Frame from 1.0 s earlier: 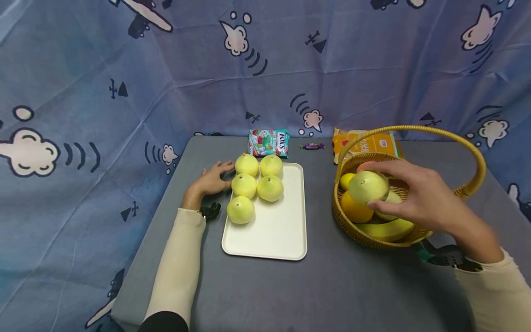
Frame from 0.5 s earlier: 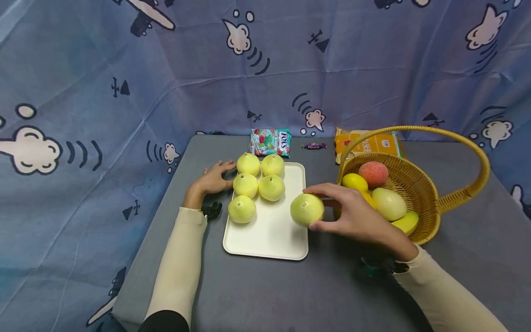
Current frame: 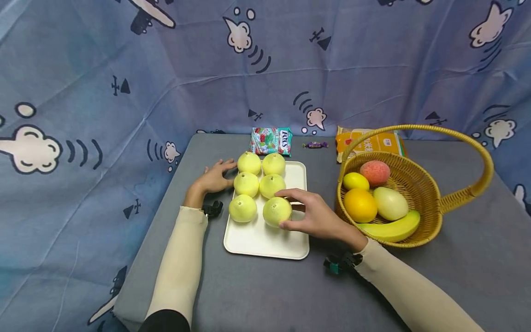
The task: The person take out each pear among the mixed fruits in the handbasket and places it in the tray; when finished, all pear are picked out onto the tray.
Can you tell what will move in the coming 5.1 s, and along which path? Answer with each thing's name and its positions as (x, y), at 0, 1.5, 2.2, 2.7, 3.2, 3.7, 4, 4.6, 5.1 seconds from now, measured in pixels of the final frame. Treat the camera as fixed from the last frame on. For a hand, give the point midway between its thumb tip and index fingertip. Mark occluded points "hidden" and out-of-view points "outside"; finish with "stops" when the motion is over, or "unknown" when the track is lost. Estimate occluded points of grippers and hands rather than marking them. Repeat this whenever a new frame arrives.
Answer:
round pale yellow-green pear: (390, 204) (390, 204) (390, 204) (390, 204) (390, 202) (390, 202) (394, 195) (361, 197) (304, 206)
right hand: (286, 211) (327, 197) (394, 179) (397, 190) (390, 199) (392, 198) (396, 191) (363, 193) (309, 207)

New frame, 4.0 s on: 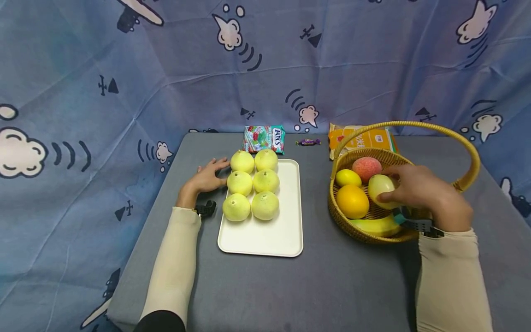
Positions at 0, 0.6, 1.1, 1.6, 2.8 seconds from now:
round pale yellow-green pear: (384, 191) (350, 194) (295, 204) (253, 227) (247, 233)
right hand: (386, 187) (354, 190) (301, 205) (260, 226) (253, 235)

